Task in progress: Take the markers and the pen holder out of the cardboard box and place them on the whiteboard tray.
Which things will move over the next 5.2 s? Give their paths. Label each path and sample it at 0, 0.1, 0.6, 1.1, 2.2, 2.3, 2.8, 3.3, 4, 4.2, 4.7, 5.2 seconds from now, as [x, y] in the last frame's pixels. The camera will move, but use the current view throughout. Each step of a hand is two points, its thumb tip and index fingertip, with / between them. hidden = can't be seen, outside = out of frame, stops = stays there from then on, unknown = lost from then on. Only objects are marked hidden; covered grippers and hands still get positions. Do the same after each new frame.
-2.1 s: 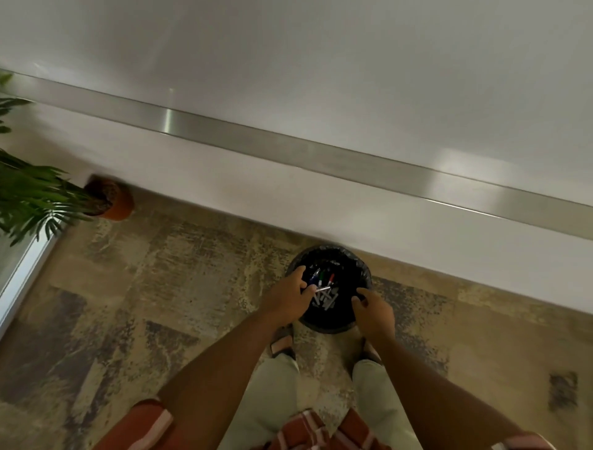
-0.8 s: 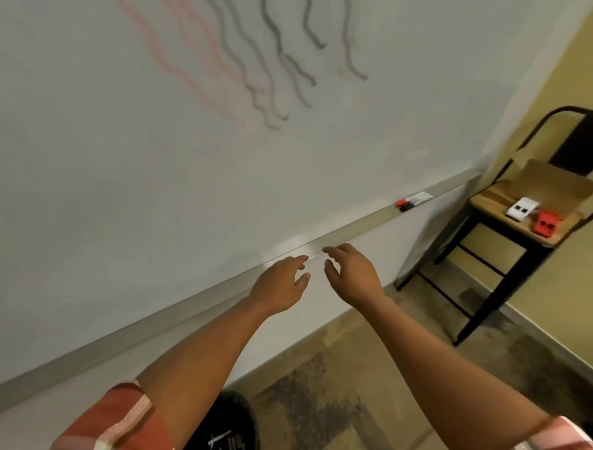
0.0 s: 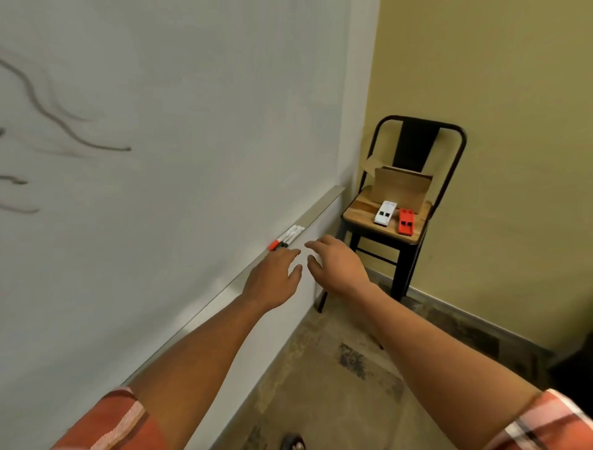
bunch of red and black capped markers: hidden hidden hidden hidden [403, 178] [404, 176] [397, 188] [395, 200] [395, 197] [398, 191] [398, 168] [383, 166]
open cardboard box: [399, 188] [399, 188] [399, 188] [399, 188] [401, 191] [401, 192] [398, 201] [399, 200] [399, 198] [400, 193] [393, 189] [393, 189]
left hand: [300, 264]/[299, 248] [309, 250]/[308, 236] [355, 203]/[357, 197] [389, 172]/[388, 164] [400, 176]/[395, 181] [402, 179]/[395, 182] [399, 188]/[388, 192] [399, 187]/[386, 191] [398, 186]/[387, 184] [400, 179]/[390, 180] [386, 148]/[386, 156] [376, 149]/[372, 160]
right hand: [307, 254]/[304, 240] [315, 241]/[314, 228] [362, 191]/[361, 184] [402, 159]/[397, 157] [409, 168]/[409, 171] [412, 166]/[411, 169] [402, 188]/[401, 187] [400, 200]/[398, 198] [394, 196]/[395, 197] [396, 191]/[395, 190] [403, 170]/[396, 167] [386, 169]/[380, 165]

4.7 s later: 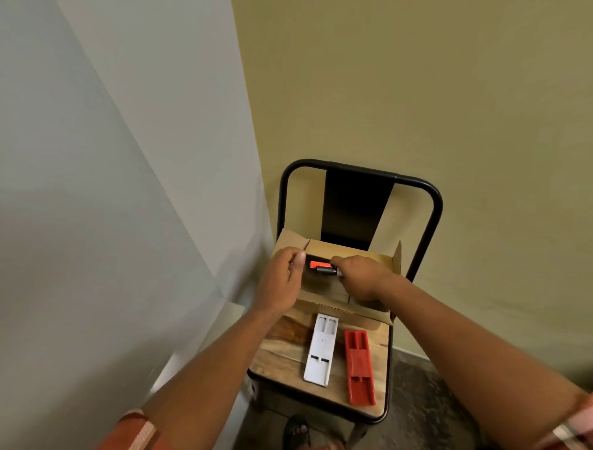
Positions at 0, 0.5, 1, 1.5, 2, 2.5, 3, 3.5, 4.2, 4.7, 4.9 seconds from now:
bunch of red and black capped markers: [334, 269] [299, 313] [200, 423] outside outside outside outside outside outside outside outside
left hand: [302, 253]/[306, 258] [274, 315]/[276, 299] [160, 445]/[172, 433] outside outside outside outside outside outside outside outside
right hand: [341, 277]/[329, 263] [308, 320]/[295, 308] [215, 436]/[189, 426] outside outside outside outside outside outside outside outside

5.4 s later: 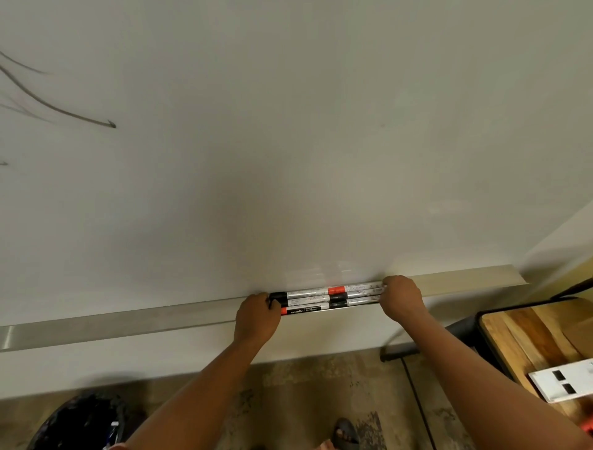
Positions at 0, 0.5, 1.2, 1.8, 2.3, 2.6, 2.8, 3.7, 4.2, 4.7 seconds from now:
red plastic pen holder: [588, 425] [588, 425] [588, 425] outside outside outside [548, 368] [415, 284] [413, 285] [419, 283]
left hand: [271, 299]/[274, 302] [287, 290]/[288, 298] [393, 303]/[393, 307] [534, 370]/[536, 356] [576, 387]/[580, 369] [558, 375]/[565, 358] [542, 361]/[550, 349] [417, 296]/[417, 290] [411, 293]/[409, 291] [410, 288]/[406, 290]
right hand: [391, 295]/[386, 293] [383, 286]/[380, 279] [452, 324]/[452, 321] [589, 411]/outside [585, 420]/outside outside [549, 388]/[588, 380] [448, 292]/[434, 264] [441, 290]/[435, 268] [440, 287]/[439, 270]

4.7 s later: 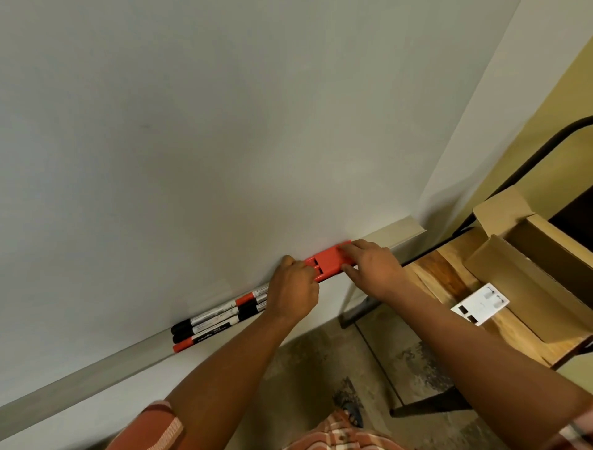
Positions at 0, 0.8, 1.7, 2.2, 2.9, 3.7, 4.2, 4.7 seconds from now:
white plastic pen holder: [480, 305] [466, 313] [458, 296] [386, 285] [222, 323] [116, 364] [131, 356] [136, 355]
left hand: [314, 274]/[313, 275] [425, 297]/[426, 286] [447, 316]/[442, 285] [382, 306]/[375, 273] [218, 345]/[209, 305] [100, 383]/[95, 348] [114, 377]/[119, 355] [125, 380]/[127, 358]
right hand: [342, 263]/[340, 246] [475, 304]/[474, 293] [467, 314]/[473, 275] [406, 289]/[401, 253] [243, 323]/[240, 285] [136, 365]/[151, 340] [168, 339]/[177, 326] [235, 300]/[238, 290]

